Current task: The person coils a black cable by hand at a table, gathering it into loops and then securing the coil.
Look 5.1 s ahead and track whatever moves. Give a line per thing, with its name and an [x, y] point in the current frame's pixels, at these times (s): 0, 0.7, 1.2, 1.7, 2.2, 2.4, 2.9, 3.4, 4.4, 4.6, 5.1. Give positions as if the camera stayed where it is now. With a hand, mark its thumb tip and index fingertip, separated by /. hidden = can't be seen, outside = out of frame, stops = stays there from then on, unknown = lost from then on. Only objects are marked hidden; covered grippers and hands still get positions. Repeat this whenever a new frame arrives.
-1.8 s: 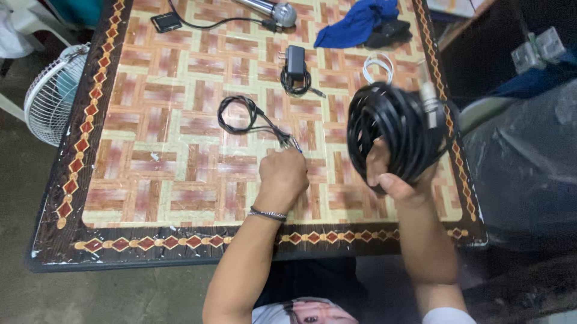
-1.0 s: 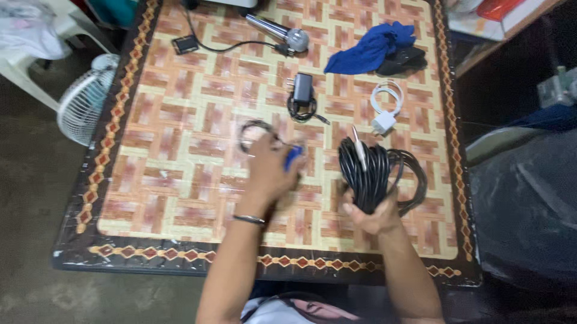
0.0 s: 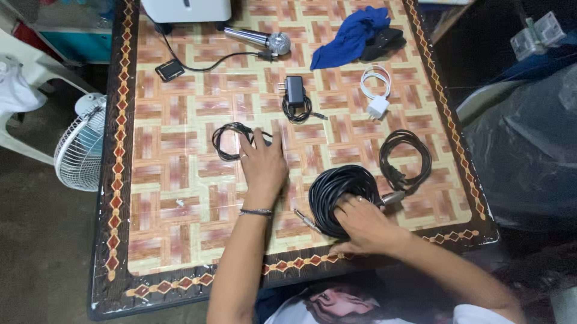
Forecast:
blue soldering iron with black cord: [243, 146] [244, 154] [288, 169] [327, 160] [388, 135] [404, 135] [395, 137] [384, 142] [266, 102] [261, 90] [253, 92]
left hand: [276, 153]/[275, 124] [278, 161]/[279, 145] [303, 164]/[306, 151] [316, 162]/[330, 148] [391, 143]/[389, 108] [407, 157]/[406, 120] [394, 148]/[388, 111] [385, 142]/[380, 133] [253, 80]/[250, 81] [252, 75]/[244, 78] [241, 85]/[227, 75]
right hand: [331, 255]/[339, 214] [336, 260]/[344, 213] [319, 170]/[308, 126] [332, 162]/[322, 136] [398, 135]/[393, 119] [402, 136]/[401, 111] [443, 131]/[424, 120] [437, 134]/[407, 112] [511, 144]/[506, 118] [492, 135]/[489, 114] [518, 111]/[509, 94]

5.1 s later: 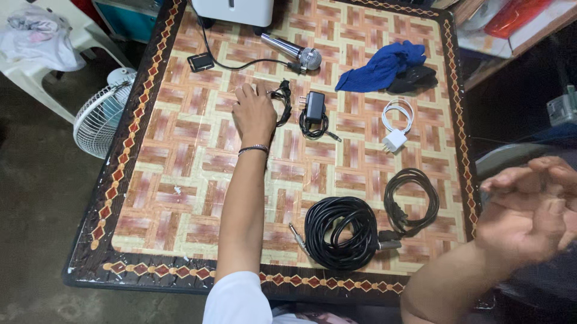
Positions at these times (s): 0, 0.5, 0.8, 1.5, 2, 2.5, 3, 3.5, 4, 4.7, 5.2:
large black microphone cable coil: [341, 233] [341, 233] [341, 233] [341, 233] [341, 233] [341, 233] [341, 233] [341, 233] [341, 233] [346, 247] [347, 247]
blue soldering iron with black cord: [276, 106] [258, 121] stops
coiled black power cord: [411, 202] [411, 202] [411, 202] [411, 202] [411, 202] [410, 213] [369, 95] [354, 116] [350, 124] stops
left hand: [266, 97]/[255, 84] [317, 106]/[305, 77] [365, 211]/[355, 181] [334, 231]/[342, 204] [333, 228]/[340, 203] [333, 231]/[341, 203] [335, 227]/[345, 200] [334, 228]/[343, 201] [332, 226]/[342, 199] [346, 238]/[347, 215] [344, 231]/[341, 224]
right hand: [550, 197]/[543, 176] [519, 196]/[523, 171] [567, 229]/[571, 198] [377, 226]/[398, 207] [395, 268]/[393, 219] [385, 238]/[392, 217] [356, 137]/[357, 118] [351, 149]/[348, 124] [351, 193]/[348, 163] [345, 239]/[344, 207] [354, 247]/[356, 211]

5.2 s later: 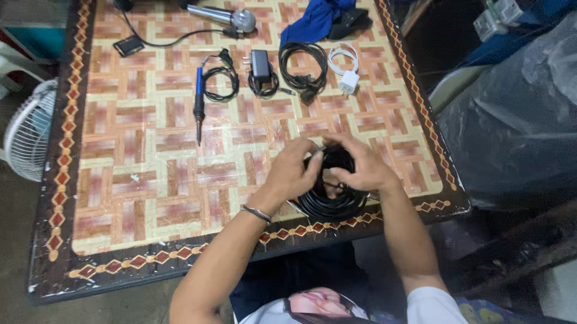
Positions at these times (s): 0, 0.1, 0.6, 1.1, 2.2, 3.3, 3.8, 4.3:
large black microphone cable coil: [330, 183] [330, 182] [328, 181] [332, 185] [329, 149] [317, 144] [313, 145] [311, 141]
left hand: [319, 155]/[315, 151] [318, 148]/[313, 148] [311, 144]/[308, 135] [324, 164]/[325, 149] [308, 158]/[309, 118] [307, 146]/[280, 117] [315, 152]/[319, 140] [324, 164]/[328, 139]
right hand: [334, 172]/[326, 135] [338, 169]/[331, 135] [336, 173]/[330, 144] [337, 175]/[331, 145] [350, 171]/[350, 123] [344, 149]/[335, 126] [347, 167]/[341, 147] [342, 148]/[344, 133]

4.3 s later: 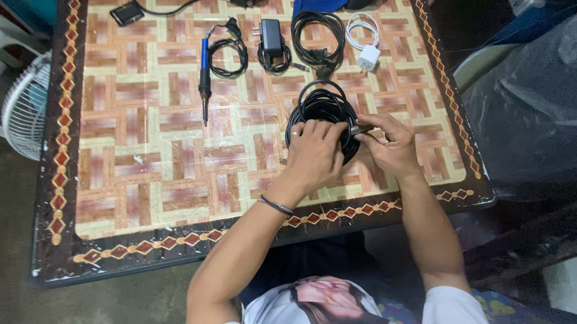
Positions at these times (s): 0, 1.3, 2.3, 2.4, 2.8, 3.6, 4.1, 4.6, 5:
large black microphone cable coil: [323, 126] [328, 128] [322, 127] [322, 127] [320, 131] [341, 126] [329, 137] [323, 142] [325, 136]
left hand: [338, 152]/[343, 124] [302, 115]/[309, 130] [350, 167]/[352, 149] [350, 159]/[343, 146] [307, 117]/[296, 113] [315, 126]/[323, 89] [332, 153]/[338, 127] [314, 147]/[305, 108] [321, 161]/[315, 151]
right hand: [358, 135]/[360, 118] [342, 150]/[353, 111] [372, 134]/[358, 127] [399, 124]/[381, 121] [366, 149]/[366, 139] [414, 114]/[410, 96] [357, 121]/[346, 107] [379, 133]/[385, 125] [321, 161]/[333, 149]

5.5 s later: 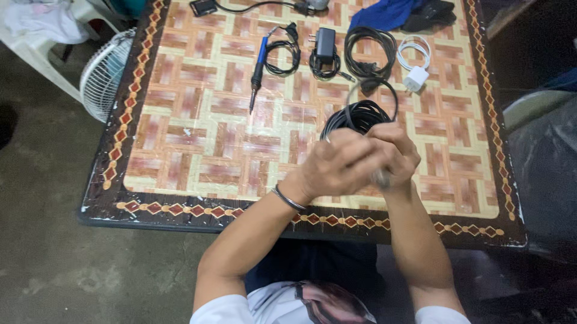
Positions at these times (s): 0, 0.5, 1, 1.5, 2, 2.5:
large black microphone cable coil: [358, 131] [353, 134] [358, 140] [365, 143] [374, 143] [366, 143]
left hand: [381, 165]/[389, 150] [375, 172]/[380, 163] [345, 160]/[350, 146] [373, 164]/[382, 142] [371, 150]/[370, 126] [371, 157]/[365, 146]
right hand: [354, 146]/[367, 140] [353, 132]/[362, 130] [393, 130]/[386, 127] [516, 125]/[488, 129] [443, 110]/[429, 110] [424, 117]/[432, 96]

